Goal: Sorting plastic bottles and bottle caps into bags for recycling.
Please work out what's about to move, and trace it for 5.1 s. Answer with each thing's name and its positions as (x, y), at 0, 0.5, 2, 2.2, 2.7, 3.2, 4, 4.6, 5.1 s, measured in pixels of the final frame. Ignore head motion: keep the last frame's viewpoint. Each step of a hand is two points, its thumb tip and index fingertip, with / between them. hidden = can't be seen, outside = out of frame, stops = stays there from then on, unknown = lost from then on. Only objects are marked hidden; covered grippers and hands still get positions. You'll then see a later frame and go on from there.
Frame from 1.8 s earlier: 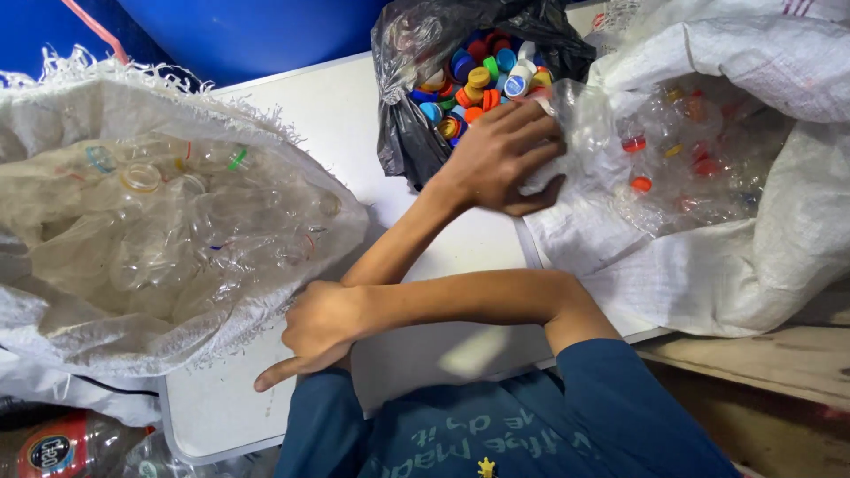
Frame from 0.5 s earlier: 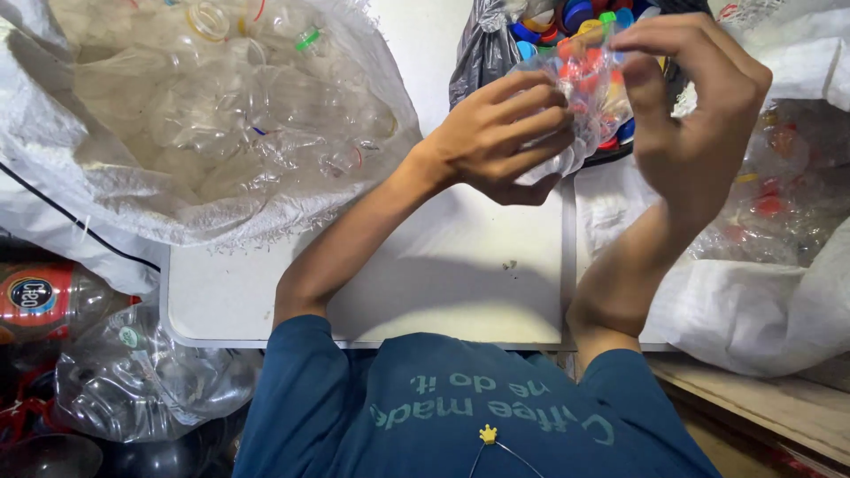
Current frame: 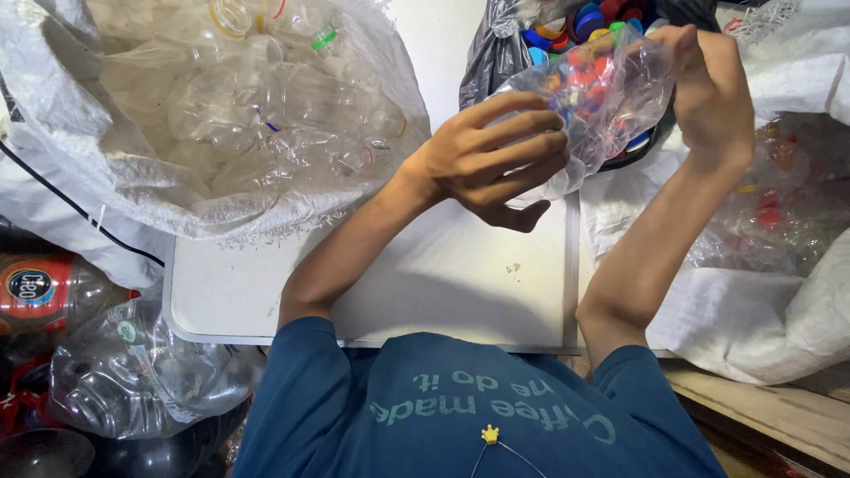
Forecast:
large clear plastic bottle: (595, 109) (314, 72) hidden hidden hidden hidden hidden hidden hidden
crushed clear bottle with red neck ring: hidden hidden hidden hidden hidden (761, 212) outside (746, 186) (740, 218)
red bottle cap: (711, 170) (711, 170) (711, 170) (711, 170) (732, 180) (755, 190) outside hidden hidden
left hand: (541, 189)/(557, 152) (178, 19)/outside (160, 34)/outside (213, 44)/outside (475, 176)/(473, 64) (713, 221)/(773, 178) (746, 231)/(848, 179) (682, 197)/(683, 168) (648, 274)/(649, 260)
right hand: (680, 45)/(631, 65) (410, 132)/(444, 26) outside (240, 80)/outside (691, 217)/(687, 189) (765, 202)/(778, 193) outside (848, 105)/(818, 140) (806, 142)/(718, 172)

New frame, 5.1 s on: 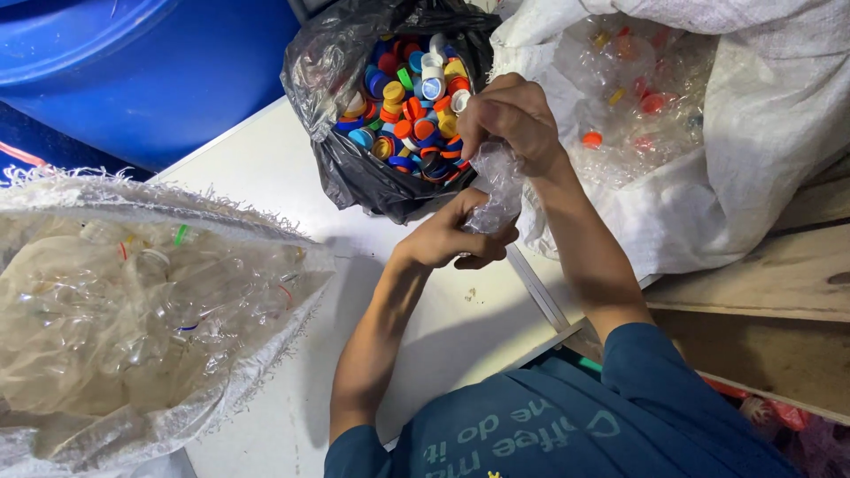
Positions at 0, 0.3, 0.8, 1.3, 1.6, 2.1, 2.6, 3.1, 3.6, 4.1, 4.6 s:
crushed clear bottle with red neck ring: (494, 186) (454, 165) (432, 187) (412, 222) (394, 234) (424, 255) (423, 251) (423, 251) (393, 273) (423, 165) (431, 158)
red bottle cap: hidden hidden hidden hidden (451, 149) (421, 125) (423, 116) stops
left hand: (495, 254)/(493, 241) (461, 199)/(435, 154) (455, 192)/(427, 157) (412, 219)/(416, 182) (371, 229)/(388, 191) (436, 240)/(436, 233) (417, 163)/(403, 134) (407, 175)/(402, 147) (393, 199)/(398, 185) (406, 201)/(403, 149) (417, 183)/(399, 163)
right hand: (488, 111)/(478, 153) (475, 73)/(492, 107) (435, 126)/(448, 125) (441, 184)/(454, 170) (456, 183)/(462, 151) (420, 146)/(424, 123) (428, 131)/(431, 116) (448, 219)/(443, 204) (433, 265)/(426, 250) (445, 128)/(444, 130) (458, 90)/(478, 113)

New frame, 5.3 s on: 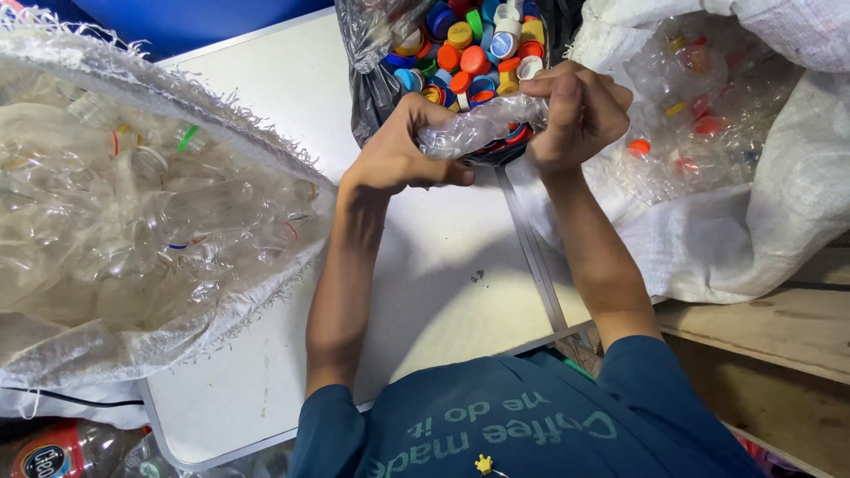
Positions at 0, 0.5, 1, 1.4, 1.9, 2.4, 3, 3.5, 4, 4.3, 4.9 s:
crushed clear bottle with red neck ring: (481, 126) (466, 112) (466, 120) (401, 155) hidden hidden hidden hidden hidden hidden hidden
small clear contoured bottle: hidden hidden hidden hidden hidden hidden hidden hidden hidden (728, 107) (529, 104)
left hand: (466, 178)/(460, 161) (464, 156)/(450, 137) (455, 153)/(450, 103) (381, 198)/(353, 144) outside outside (349, 194)/(321, 146) (611, 175)/(637, 112) (613, 154)/(630, 64) (639, 180)/(663, 91) (474, 161)/(461, 89)
right hand: (565, 77)/(536, 92) (546, 49)/(517, 76) (518, 45)/(500, 78) (455, 152)/(445, 104) (129, 208)/(10, 232) outside (436, 133)/(434, 116) (704, 105)/(706, 89) (685, 93)/(723, 68) (780, 95)/(821, 86) outside/(614, 32)

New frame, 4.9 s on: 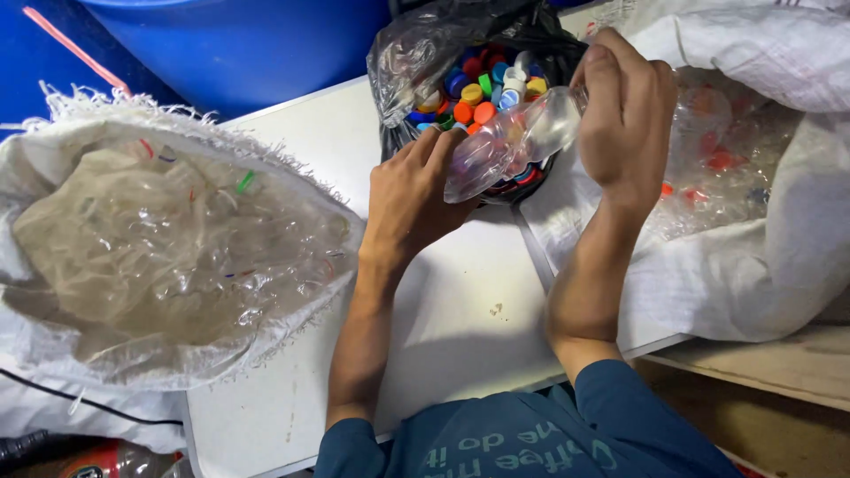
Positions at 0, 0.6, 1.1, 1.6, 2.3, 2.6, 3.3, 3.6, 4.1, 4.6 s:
small clear contoured bottle: (511, 143) (450, 175) (418, 211) (451, 155) (415, 228) (401, 218) (410, 245) (434, 256) stops
yellow bottle cap: hidden hidden hidden hidden (473, 115) (434, 126) (431, 123) (440, 112) (496, 110) (482, 106)
left hand: (476, 193)/(462, 131) (426, 239)/(415, 186) (375, 272)/(412, 266) (457, 203)/(437, 127) (436, 247)/(437, 137) (418, 256)/(415, 145) (414, 227)/(408, 214) (448, 172)/(435, 128) (455, 172)/(458, 149) (458, 164)/(459, 136)
right hand: (599, 52)/(589, 82) (518, 72)/(514, 90) (495, 123)/(489, 117) (500, 64)/(506, 82) (481, 110)/(483, 101) (444, 131)/(444, 111) (428, 131)/(425, 115) (442, 134)/(437, 108) (489, 126)/(488, 104) (470, 115)/(476, 91)

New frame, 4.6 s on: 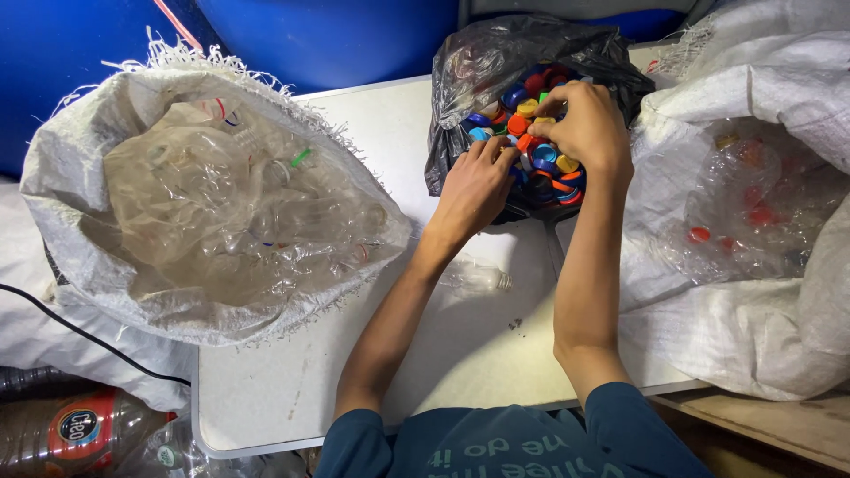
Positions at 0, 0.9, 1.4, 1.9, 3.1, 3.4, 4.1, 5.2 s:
clear bottle with orange cap: (709, 258) (709, 258) (709, 258) (692, 240) (706, 186) (639, 174) (555, 169) (747, 199)
left hand: (510, 177)/(517, 149) (629, 222)/(650, 199) (660, 269)/(687, 232) (660, 264)/(688, 232) (685, 219)/(704, 149) (626, 217)/(635, 146) (546, 213)/(573, 133) (540, 268)/(544, 246)
right hand: (530, 132)/(540, 109) (839, 192)/(848, 183) (747, 201)/(773, 181) (689, 216)/(710, 195) (810, 131)/(751, 150) (805, 100)/(755, 148) (656, 126)/(644, 168) (838, 174)/(843, 191)

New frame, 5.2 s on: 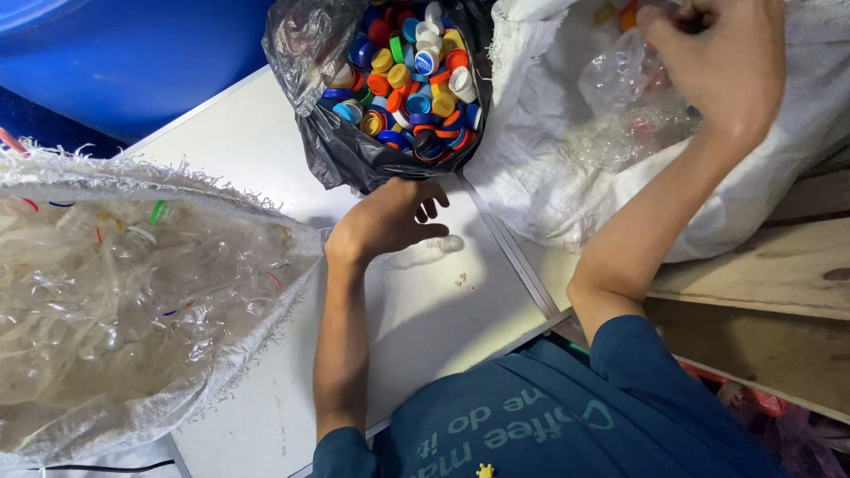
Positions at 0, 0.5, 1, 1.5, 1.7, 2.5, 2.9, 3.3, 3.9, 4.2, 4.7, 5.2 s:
small clear contoured bottle: (409, 252) (409, 240) (359, 203) (392, 242) (389, 208) (332, 219) (198, 257) outside hidden hidden hidden hidden
clear bottle with orange cap: (624, 73) (538, 120) stops
left hand: (444, 228)/(441, 205) (397, 270)/(396, 225) (396, 223)/(398, 167) (412, 296)/(425, 256) (428, 252)/(421, 213) (349, 248)/(319, 202) (256, 292)/(184, 234) (86, 312)/outside (93, 296)/outside (136, 264)/(102, 253) (497, 203)/(504, 182) (528, 145)/(518, 115)
right hand: (665, 25)/(677, 40) (428, 149)/(443, 125) (410, 204)/(383, 150) (468, 230)/(451, 205) (424, 191)/(432, 184) (367, 222)/(342, 167) (217, 299)/(178, 195) (74, 299)/outside (115, 260)/(42, 220) (246, 249)/(205, 215) (601, 109)/(605, 91) (556, 129)/(548, 83)

